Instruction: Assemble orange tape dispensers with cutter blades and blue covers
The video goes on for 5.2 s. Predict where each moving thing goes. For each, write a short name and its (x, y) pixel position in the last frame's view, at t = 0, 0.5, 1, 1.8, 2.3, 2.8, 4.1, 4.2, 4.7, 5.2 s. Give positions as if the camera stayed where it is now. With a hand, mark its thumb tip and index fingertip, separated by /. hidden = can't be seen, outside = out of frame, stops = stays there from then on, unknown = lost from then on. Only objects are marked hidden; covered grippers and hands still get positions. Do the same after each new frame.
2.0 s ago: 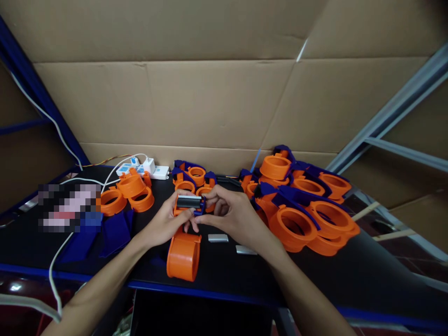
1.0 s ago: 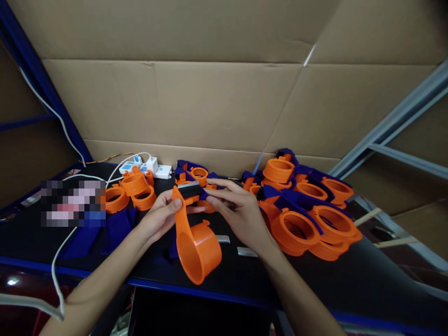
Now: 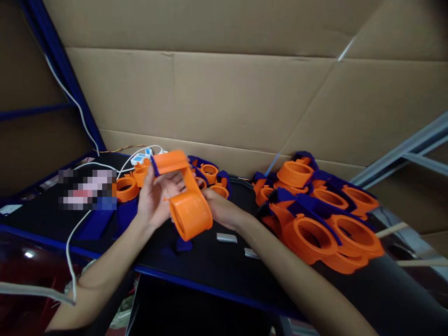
orange tape dispenser body: (186, 198) (150, 210) (156, 207) (197, 199) (198, 201) (189, 198) (196, 197) (191, 195) (209, 169) (209, 169)
curved blue cover: (126, 217) hidden hidden (205, 176) (207, 178) (197, 180) (201, 183) (194, 179) (205, 155) (208, 155)
small blue end cap: (154, 166) (117, 171) (120, 167) (175, 168) (177, 169) (169, 175) (171, 184) (163, 171) hidden hidden
left hand: (148, 160)/(178, 160) (118, 172)/(155, 161) (117, 166)/(158, 160) (175, 169)/(178, 171) (176, 169)/(181, 172) (180, 174)/(174, 176) (183, 183)/(174, 169) (177, 173)/(172, 170) (185, 178)/(180, 164) (196, 189)/(200, 185)

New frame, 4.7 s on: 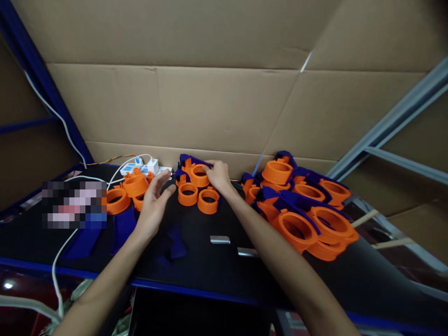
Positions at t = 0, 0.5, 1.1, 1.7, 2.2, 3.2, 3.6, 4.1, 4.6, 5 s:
orange tape dispenser body: (135, 183) (135, 183) (132, 184) (164, 184) (164, 203) (179, 227) (179, 234) (179, 236) (180, 226) (182, 225)
silver cutter blade: (220, 240) (220, 240) (220, 240) (220, 240) (217, 240) (217, 205) (200, 198) (192, 192) (186, 186) (184, 185)
left hand: (175, 184)/(170, 171) (187, 194)/(191, 189) (157, 201)/(162, 202) (146, 174)/(147, 172) (160, 176)/(165, 176) (195, 198)/(193, 196) (200, 206)/(199, 201) (197, 202)/(197, 199) (189, 193)/(190, 188) (188, 193)/(187, 189)
right hand: (205, 165)/(202, 160) (224, 158)/(219, 155) (139, 185)/(135, 185) (172, 197)/(171, 189) (220, 242)/(212, 236) (219, 208)/(220, 212) (206, 197)/(204, 199) (201, 189)/(198, 191) (222, 184)/(222, 179) (225, 176)/(223, 171)

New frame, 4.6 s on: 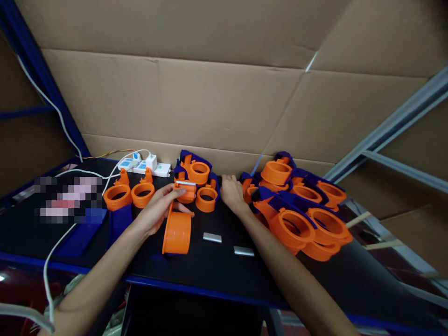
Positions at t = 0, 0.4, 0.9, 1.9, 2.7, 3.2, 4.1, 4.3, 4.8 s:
orange tape dispenser body: (178, 223) (180, 222) (186, 226) (164, 211) (162, 209) (163, 208) (165, 216) (173, 226) (173, 227)
silver cutter blade: (186, 183) (184, 182) (185, 184) (158, 170) hidden hidden hidden (181, 182) (181, 183)
black roller: hidden (225, 174) (192, 190) (161, 174) (159, 175) (160, 174) (167, 176) (182, 187) (183, 189)
small blue end cap: hidden hidden hidden hidden hidden hidden (204, 184) (197, 188) (193, 192)
left hand: (188, 190)/(189, 185) (188, 190)/(186, 186) (194, 194)/(191, 188) (160, 174)/(171, 176) (158, 172)/(168, 172) (159, 172)/(169, 172) (167, 177)/(178, 180) (182, 186)/(193, 190) (184, 187)/(193, 192)
right hand: (220, 183)/(221, 177) (225, 174)/(223, 169) (197, 192)/(192, 187) (193, 197)/(185, 196) (178, 224)/(171, 218) (186, 225)/(178, 219) (203, 191)/(199, 175) (199, 196)/(194, 180) (196, 199)/(191, 184)

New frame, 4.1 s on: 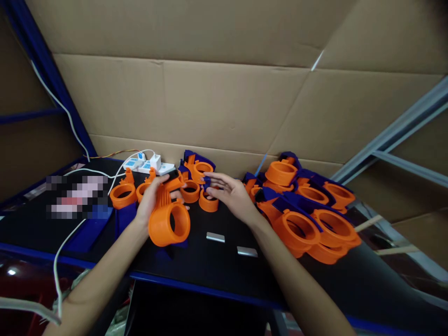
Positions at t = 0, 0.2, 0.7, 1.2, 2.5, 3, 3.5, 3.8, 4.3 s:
orange tape dispenser body: (169, 215) (176, 225) (176, 226) (175, 228) (175, 227) (180, 230) (194, 224) (177, 214) (175, 184)
black roller: (171, 175) (186, 187) (186, 188) (184, 188) (184, 188) (185, 188) (191, 185) (177, 176) hidden
small blue end cap: (207, 184) (200, 188) (196, 191) (196, 192) (195, 190) (196, 190) (205, 187) hidden hidden
left hand: (171, 176)/(182, 179) (185, 185)/(196, 189) (187, 186)/(196, 192) (190, 194)/(192, 190) (188, 193)/(193, 194) (192, 195)/(193, 189) (179, 180)/(193, 175) (167, 175)/(178, 167) (139, 159)/(160, 156)
right hand: (206, 190)/(202, 175) (202, 195)/(198, 179) (199, 198)/(194, 183) (199, 200)/(194, 186) (197, 197)/(198, 198) (197, 199)/(197, 192) (204, 195)/(205, 196) (204, 191)/(201, 191) (184, 182)/(183, 179)

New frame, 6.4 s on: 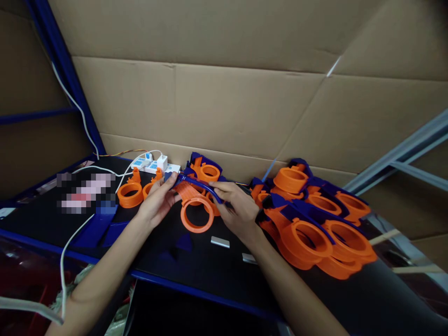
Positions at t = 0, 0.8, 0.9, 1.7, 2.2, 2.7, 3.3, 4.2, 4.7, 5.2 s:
orange tape dispenser body: (195, 207) (195, 207) (195, 207) (197, 215) (198, 213) (190, 201) (181, 188) (173, 194) stops
orange tape dispenser body: (150, 189) (150, 189) (150, 189) (150, 189) (150, 189) (154, 185) (156, 182) (170, 166) (202, 184) (215, 191)
curved blue cover: (202, 185) (202, 187) (202, 187) (204, 198) (208, 214) (197, 188) (185, 168) (178, 172) (173, 174) (173, 174)
small blue end cap: (170, 178) (170, 179) (170, 179) (185, 192) (183, 210) (173, 177) hidden hidden hidden hidden
left hand: (178, 172)/(181, 172) (179, 174)/(181, 173) (178, 174)/(181, 173) (194, 196)/(187, 172) (195, 218)/(191, 178) (180, 178)/(175, 165) (164, 186)/(161, 187) (177, 181)/(175, 175) (203, 209)/(213, 204) (186, 189)/(178, 162)
right hand: (217, 195)/(212, 198) (216, 197)/(211, 199) (216, 197)/(212, 199) (209, 196)/(204, 185) (208, 201)/(212, 198) (196, 200)/(194, 179) (190, 179)/(187, 162) (191, 166)/(194, 151) (214, 168)/(214, 168) (219, 163)/(222, 164)

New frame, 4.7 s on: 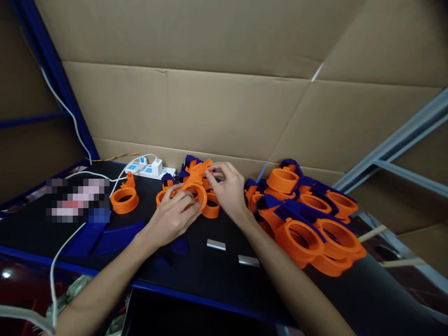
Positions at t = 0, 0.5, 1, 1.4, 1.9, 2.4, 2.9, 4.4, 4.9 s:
orange tape dispenser body: (195, 188) (208, 194) (171, 208) (175, 217) (182, 235) (178, 219) (176, 218) (193, 224) (186, 228)
silver cutter blade: (216, 245) (216, 245) (216, 244) (209, 226) (203, 194) (190, 183) stops
left hand: (197, 212)/(208, 207) (180, 193)/(172, 166) (166, 177)/(167, 170) (179, 184)/(178, 173) (196, 201)/(196, 188) (183, 186)/(185, 184) (180, 185)/(184, 190) (187, 193)/(187, 186) (185, 194)/(188, 185)
right hand: (207, 171)/(207, 171) (212, 166)/(215, 167) (207, 241)/(202, 227) (215, 226)/(212, 230) (211, 195)/(207, 196) (227, 175)/(220, 171) (232, 196)/(235, 185) (200, 193)/(195, 190) (200, 194)/(192, 188)

